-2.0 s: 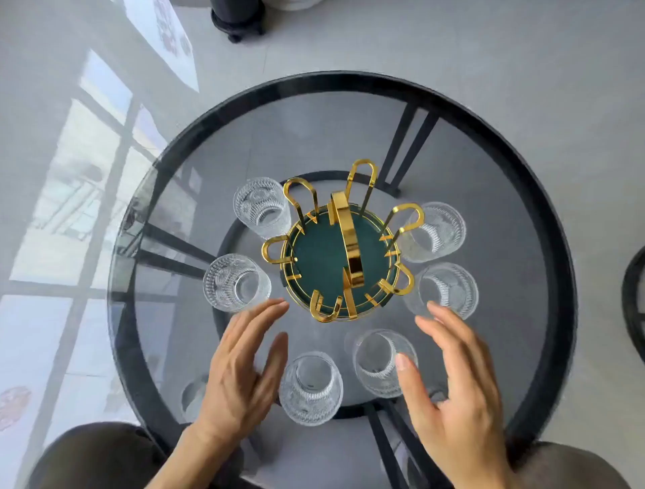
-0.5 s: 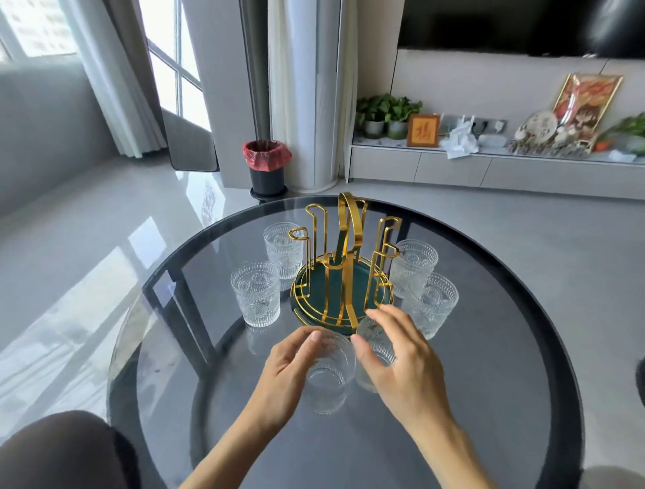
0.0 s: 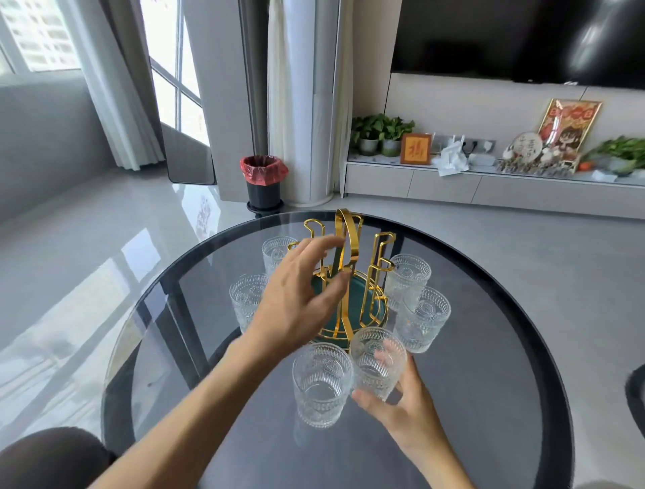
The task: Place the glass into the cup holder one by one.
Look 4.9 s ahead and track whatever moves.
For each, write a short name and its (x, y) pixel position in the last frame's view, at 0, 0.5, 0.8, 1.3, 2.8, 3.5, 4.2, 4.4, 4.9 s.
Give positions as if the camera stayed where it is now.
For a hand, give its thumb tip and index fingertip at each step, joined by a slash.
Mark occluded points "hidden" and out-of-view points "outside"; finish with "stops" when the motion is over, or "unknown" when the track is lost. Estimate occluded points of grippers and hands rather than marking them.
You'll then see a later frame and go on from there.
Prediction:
clear ribbed glass: (322, 384) (322, 384) (321, 381) (296, 305) (326, 295) (322, 300) (301, 245) stops
clear ribbed glass: (377, 365) (375, 363) (374, 363) (380, 366) (426, 271) (376, 289) (337, 282) stops
clear ribbed glass: (422, 320) (422, 320) (422, 320) (422, 320) (422, 320) (422, 320) (422, 320) (427, 320) (430, 309)
left hand: (346, 270)/(345, 243) (306, 347)/(302, 289) (340, 419)/(317, 339) (327, 336)/(281, 274) (349, 297)/(336, 254) (352, 264)/(332, 223) (353, 217)/(341, 231) (352, 213)/(353, 226) (346, 213)/(353, 199)
right hand: (349, 399)/(375, 342) (347, 399)/(376, 343) (346, 398)/(377, 345) (355, 404)/(384, 347) (404, 267)/(452, 248) (349, 288)/(370, 256) (427, 300)/(442, 287) (403, 328)/(444, 297) (409, 329)/(442, 290)

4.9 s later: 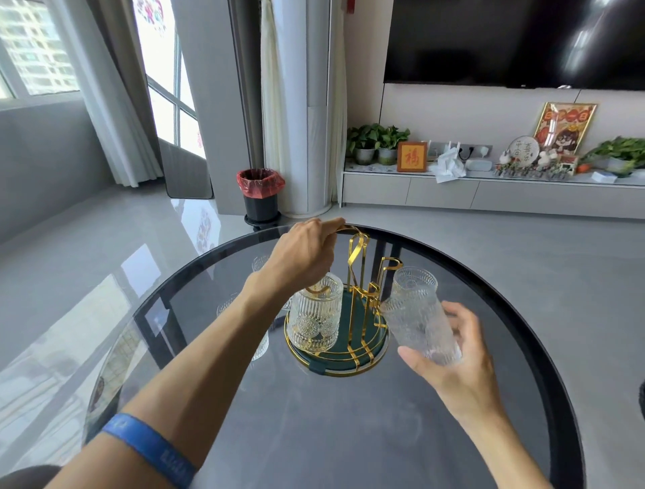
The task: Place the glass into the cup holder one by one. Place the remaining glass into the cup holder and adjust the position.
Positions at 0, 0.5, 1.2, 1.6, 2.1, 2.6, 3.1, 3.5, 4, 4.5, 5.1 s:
gold and green cup holder: (340, 308) (337, 309) (344, 308) (343, 307) (344, 306) (346, 309) (340, 307) (356, 313) (357, 320) (356, 325) (356, 325)
clear ribbed glass: (423, 329) (368, 290) (311, 311) stops
clear ribbed glass: (413, 289) (413, 289) (413, 289) (415, 297) (448, 255) (397, 269) (357, 339) stops
clear ribbed glass: (245, 331) (245, 331) (245, 331) (245, 331) (245, 331) (245, 331) (245, 331) (245, 331) (245, 331) (240, 334) (314, 247)
left hand: (334, 229)/(342, 213) (355, 259)/(344, 217) (375, 262)/(346, 220) (384, 274)/(347, 221) (381, 277)/(349, 220) (385, 265)/(347, 222) (311, 245)/(312, 246) (336, 234)/(339, 230) (327, 234)/(320, 222) (276, 316)/(252, 286) (298, 203)/(311, 207)
right hand: (402, 350)/(436, 307) (350, 302)/(375, 258) (397, 300)/(424, 266) (397, 298)/(420, 278) (434, 271)/(434, 231) (368, 267)/(384, 237) (354, 226)/(350, 229) (374, 233)/(378, 244) (362, 248)/(365, 232) (408, 251)/(394, 239) (314, 273)/(341, 207)

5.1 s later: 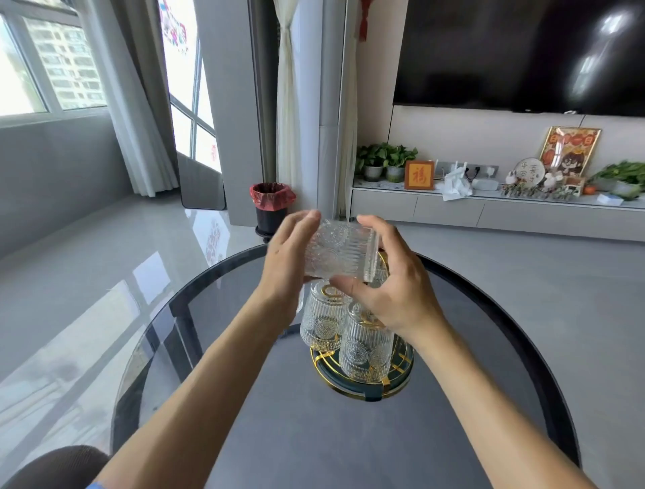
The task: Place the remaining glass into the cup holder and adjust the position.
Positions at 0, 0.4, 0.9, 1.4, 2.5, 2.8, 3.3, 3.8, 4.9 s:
gold and green cup holder: (363, 331) (363, 331) (363, 331) (363, 331) (363, 331) (363, 331) (363, 331) (367, 331) (344, 319)
clear ribbed glass: (341, 251) (332, 264) (373, 266) (458, 270) (418, 328) stops
clear ribbed glass: (285, 281) (285, 281) (286, 288) (271, 244) (364, 222) (420, 237) (450, 259) (416, 287) (392, 297)
left hand: (318, 216)/(328, 220) (280, 294)/(260, 276) (303, 294)/(275, 284) (278, 239)/(267, 240) (363, 207)/(354, 209) (408, 236)/(386, 223) (400, 283)/(369, 243) (403, 284)/(370, 246) (365, 267)/(358, 237)
right hand: (331, 278)/(356, 221) (324, 289)/(352, 244) (364, 288)/(401, 250) (463, 259)/(504, 252) (380, 277)/(404, 237) (404, 257)/(440, 227) (436, 247)/(471, 231) (393, 280)/(403, 267) (387, 274)/(384, 273)

